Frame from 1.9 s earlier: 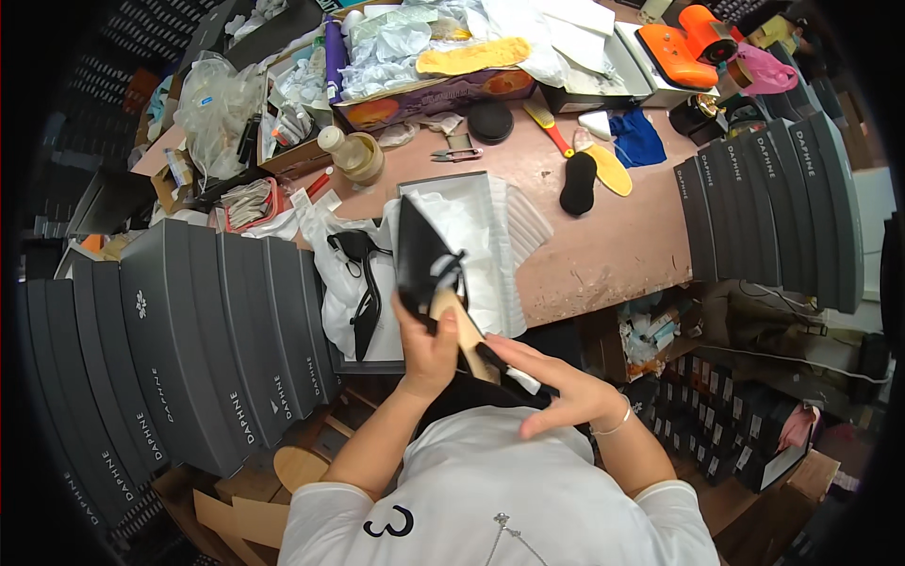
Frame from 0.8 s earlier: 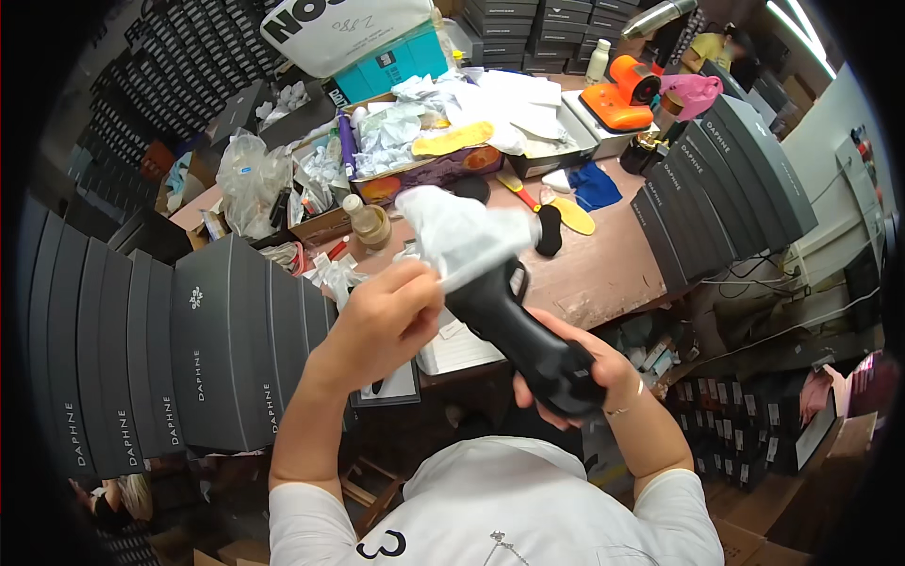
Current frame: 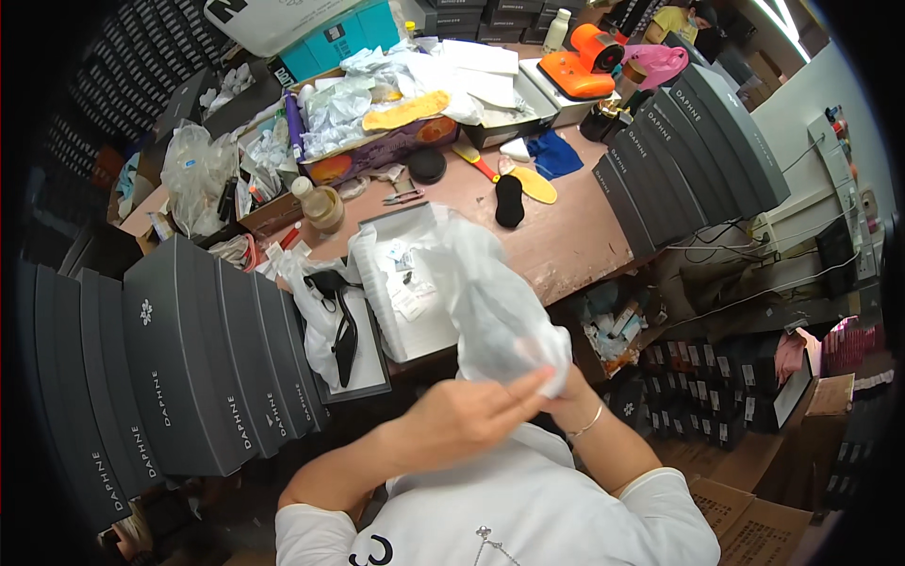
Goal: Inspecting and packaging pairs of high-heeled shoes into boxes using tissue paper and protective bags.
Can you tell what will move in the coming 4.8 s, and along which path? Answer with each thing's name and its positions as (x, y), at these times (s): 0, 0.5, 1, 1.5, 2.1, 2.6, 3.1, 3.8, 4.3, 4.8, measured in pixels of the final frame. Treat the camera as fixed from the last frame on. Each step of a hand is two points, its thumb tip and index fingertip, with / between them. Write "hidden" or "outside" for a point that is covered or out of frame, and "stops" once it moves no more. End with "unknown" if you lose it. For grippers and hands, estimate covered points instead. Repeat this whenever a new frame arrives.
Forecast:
black high-heeled shoe: (495, 314) (558, 257) (563, 230) stops
black high-heeled shoe: (341, 323) (341, 323) (333, 312) (458, 342) (433, 327) (460, 333) (495, 332) (380, 258) (540, 264) (397, 299)
translucent white shoe bag: (495, 304) (561, 278) (565, 243) stops
translucent white shoe bag: (315, 314) (315, 314) (315, 314) (328, 318) (380, 267) (411, 316) (489, 326) (386, 265) (534, 267) (398, 312)
small packets and tags: (409, 280) (409, 280) (409, 280) (409, 280) (409, 280) (409, 280) (409, 280) (402, 269) (399, 264) (406, 270)
left hand: (507, 415)/(535, 392) (465, 371)/(465, 343) (361, 346)/(349, 344) (301, 272)/(266, 251) (332, 308)/(333, 297) (382, 336)/(399, 287) (552, 445)/(589, 416) (401, 300)/(390, 275) (416, 281)/(416, 268) (392, 356)/(400, 359)
right hand: (519, 342)/(500, 312) (542, 269)/(549, 249) (553, 353)/(549, 343) (518, 328)/(498, 342) (534, 297)/(458, 318) (539, 320)/(497, 319) (536, 336)/(484, 329) (540, 312)/(483, 323) (552, 277)/(544, 263) (416, 335)/(412, 304)

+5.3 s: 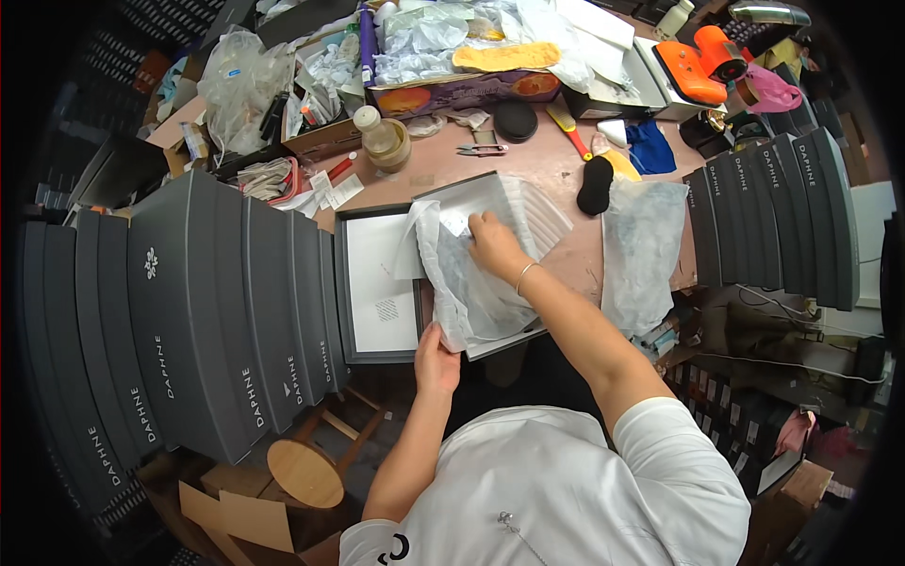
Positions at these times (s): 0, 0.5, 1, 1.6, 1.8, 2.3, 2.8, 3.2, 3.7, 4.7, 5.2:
black high-heeled shoe: (643, 241) (643, 241) (643, 241) (691, 227) (605, 298) (489, 236) (478, 250) (487, 251) hidden hidden hidden
translucent white shoe bag: (642, 255) (642, 255) (642, 255) (682, 238) (588, 313) (486, 232) (474, 247) (483, 257) hidden hidden hidden
gray shoebox base: (478, 266) (484, 259) (484, 259) (484, 259) (484, 259) (484, 259) (484, 259) (484, 259) (484, 259) (475, 276) (864, 232)
gray Daphne shoebox lid: (380, 284) (380, 284) (380, 284) (380, 284) (380, 284) (380, 284) (380, 284) (383, 279) (384, 282) (466, 263) hidden
white ribbed wrapping sheet: (502, 255) (431, 268) (507, 251) (536, 238) (536, 238) (536, 238) (536, 238) (548, 231) (474, 275) hidden hidden
left hand: (433, 321)/(440, 315) (470, 357)/(467, 345) (489, 292)/(474, 269) (557, 205)/(570, 232) (552, 291)/(557, 277) (485, 261)/(475, 240) (493, 264)/(486, 264) (441, 310)/(420, 291) (385, 366)/(385, 353) (431, 285)/(438, 281) (878, 285)/(869, 238)
right hand: (474, 239)/(475, 226) (477, 311)/(481, 297) (640, 330)/(671, 312) (648, 269)/(638, 244) (525, 449)/(497, 435) (482, 281)/(506, 244) (518, 298)/(522, 269) (554, 245)/(552, 256) (460, 287)/(466, 244) (503, 279)/(512, 250) unknown

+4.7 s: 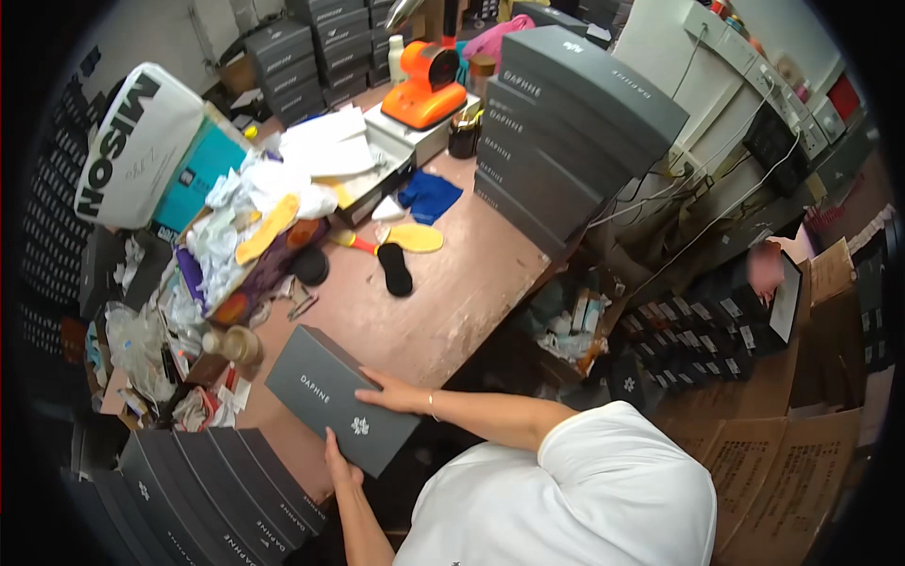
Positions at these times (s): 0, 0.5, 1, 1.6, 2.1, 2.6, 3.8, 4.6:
gray shoebox base: (348, 405) (607, 63) hidden hidden hidden hidden hidden hidden
gray Daphne shoebox lid: (341, 398) (628, 25) hidden hidden hidden hidden hidden hidden
gray shoebox base: (191, 495) (191, 495) (191, 495) (194, 520) (306, 420) (302, 402) stops
gray Daphne shoebox lid: (153, 509) (153, 509) (153, 509) (176, 531) (322, 407) (295, 426) (293, 455) (293, 455)
shoe in translucent white bag: hidden hidden hidden hidden hidden hidden (351, 349) (376, 329)
white ribbed wrapping sheet: hidden hidden hidden hidden hidden (347, 384) (351, 397) (332, 415)
left hand: (325, 430)/(337, 422) (648, 86)/(608, 61) (179, 533)/(157, 529) (184, 539)/(176, 543) (319, 448)/(311, 438) (265, 446)/(267, 439) (376, 431)/(359, 422) (319, 434)/(321, 430)
right hand: (361, 396)/(363, 367) (666, 20)/(655, 22) (588, 1)/outside (185, 524)/(181, 462) (350, 384)/(353, 365) (337, 466)/(325, 431) (344, 334)/(327, 280) (354, 445)/(334, 420)

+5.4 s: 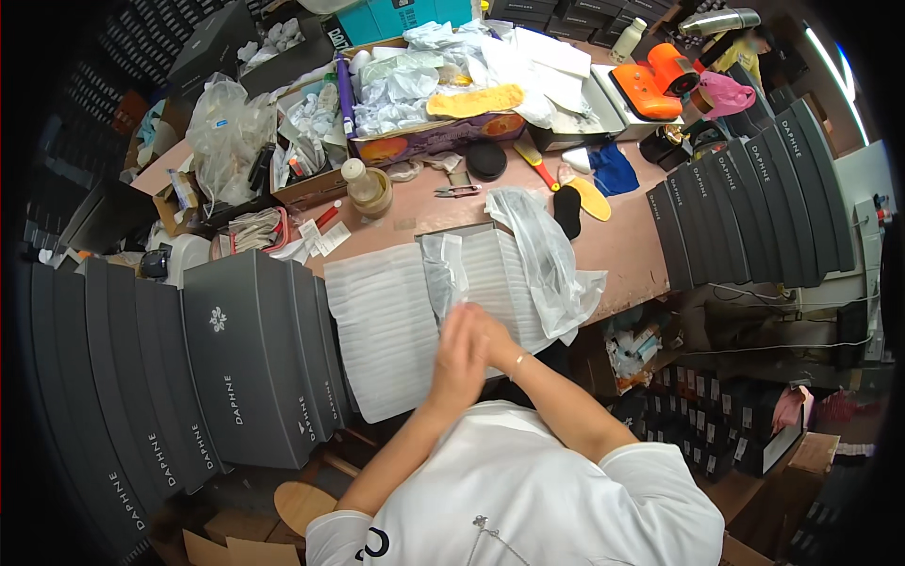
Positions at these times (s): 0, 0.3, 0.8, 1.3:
gray shoebox base: (474, 290) (469, 304) (459, 294) (458, 300)
shoe in translucent white bag: (447, 276) (447, 276) (447, 276) (454, 293)
white ribbed wrapping sheet: (389, 323) (396, 315) (475, 293) (442, 326)
left hand: (475, 348)/(468, 320) (438, 323)/(419, 297) (434, 310)/(424, 288) (454, 367)/(416, 329)
right hand: (456, 335)/(460, 304) (505, 319)/(511, 304) (498, 309)/(506, 285) (469, 319)/(466, 315)

